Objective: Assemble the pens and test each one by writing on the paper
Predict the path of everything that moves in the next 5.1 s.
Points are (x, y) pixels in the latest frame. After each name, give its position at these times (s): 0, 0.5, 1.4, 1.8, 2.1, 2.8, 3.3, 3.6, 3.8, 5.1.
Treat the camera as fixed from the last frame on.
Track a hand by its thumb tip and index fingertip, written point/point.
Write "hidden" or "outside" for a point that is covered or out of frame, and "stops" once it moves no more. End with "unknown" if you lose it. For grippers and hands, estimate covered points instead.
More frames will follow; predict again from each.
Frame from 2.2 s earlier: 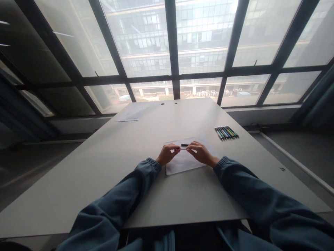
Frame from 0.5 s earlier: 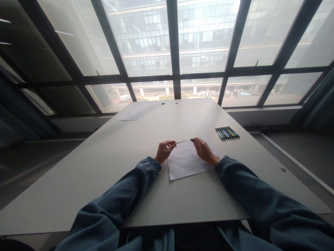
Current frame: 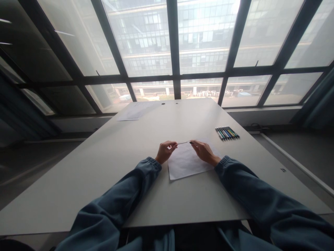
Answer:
black pen (barrel): (193, 143) (191, 144) (189, 147) stops
right hand: (192, 145)/(189, 142) (192, 146)/(189, 145) (190, 148)/(192, 147) (191, 149)/(191, 148) (191, 149)/(190, 148) (190, 150)/(189, 146) (189, 151)/(190, 148) stops

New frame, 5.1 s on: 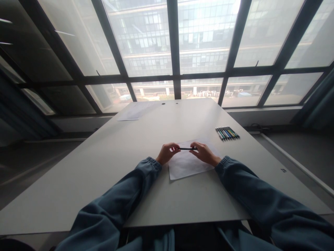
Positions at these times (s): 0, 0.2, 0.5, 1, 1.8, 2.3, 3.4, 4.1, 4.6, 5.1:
black pen (barrel): (189, 149) (189, 149) (189, 149) (189, 149) (189, 148) (189, 148) (189, 148) (194, 143) (200, 146) (201, 146)
left hand: (181, 150)/(180, 149) (181, 150)/(180, 149) (181, 151)/(181, 149) (181, 151)/(180, 149) (178, 144)/(178, 148) (181, 149)/(180, 147) (181, 148)/(180, 152) (177, 145)/(181, 148) (178, 145)/(180, 150) (177, 148)/(179, 146)
right hand: (190, 151)/(190, 149) (190, 150)/(191, 150) (190, 150)/(190, 150) (190, 150)/(190, 151) (190, 149)/(190, 150) (190, 149)/(190, 150) (190, 149)/(190, 150) (199, 136)/(197, 140) (205, 133)/(204, 142) (202, 135)/(199, 138)

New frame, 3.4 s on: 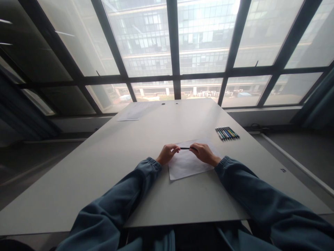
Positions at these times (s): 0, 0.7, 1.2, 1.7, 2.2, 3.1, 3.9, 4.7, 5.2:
black pen (barrel): (189, 149) (194, 143) (200, 146) (201, 146) (201, 142) (199, 144) (191, 152) (216, 127) (237, 123)
left hand: (181, 148)/(180, 152) (177, 145)/(181, 149) (178, 145)/(180, 150) (177, 148)/(179, 147) (182, 155)/(182, 148) (182, 154)/(182, 148) (191, 166)/(195, 159) (184, 154)/(187, 143) (183, 151)/(186, 148)
right hand: (190, 150)/(190, 150) (199, 136)/(197, 140) (205, 134)/(204, 142) (202, 136)/(199, 138) (195, 141)/(194, 142) (192, 148)/(196, 151) (190, 152)/(188, 148) (212, 123)/(212, 117) (233, 125)/(235, 124)

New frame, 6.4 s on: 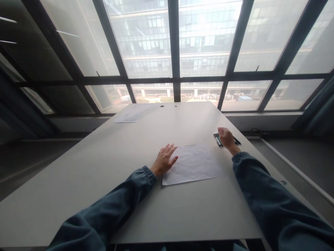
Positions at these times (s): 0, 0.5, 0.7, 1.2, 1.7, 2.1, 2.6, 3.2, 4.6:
bunch of pens: (220, 140) (220, 140) (220, 140) (220, 140) (224, 139) (224, 139) (224, 133) (175, 124) (96, 146)
left hand: (177, 157)/(177, 147) (174, 156)/(173, 146) (174, 157)/(174, 148) (173, 157)/(174, 148) (182, 148)/(182, 137) (196, 145)/(198, 137) (196, 140)/(198, 136) (184, 130)/(184, 121) (134, 147)/(133, 146)
right hand: (219, 129)/(217, 128) (189, 155)/(188, 144) (189, 158)/(189, 147) (192, 152)/(192, 140) (218, 137)/(230, 130) (215, 139)/(224, 131) (222, 138)/(224, 131) (175, 131)/(176, 128) (122, 158)/(120, 147)

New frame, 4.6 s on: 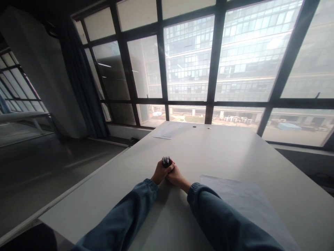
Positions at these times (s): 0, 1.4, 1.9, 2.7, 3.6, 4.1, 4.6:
left hand: (174, 165)/(173, 164) (166, 162)/(166, 161) (169, 164)/(166, 161) (166, 165)/(165, 160) (158, 162)/(160, 160) (165, 167)/(165, 166) (170, 170)/(167, 170)
right hand: (163, 174)/(162, 162) (161, 181)/(164, 168) (166, 182)/(167, 177) (163, 166)/(163, 170) (169, 165)/(166, 168) (171, 165)/(170, 167) (189, 168)/(187, 168)

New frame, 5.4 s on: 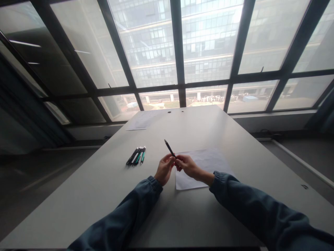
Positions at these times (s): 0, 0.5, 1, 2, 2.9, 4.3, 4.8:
black pen: (171, 151) (187, 153) (188, 151) stops
right hand: (174, 159)/(173, 163) (196, 152)/(192, 153) (199, 150)/(198, 149) stops

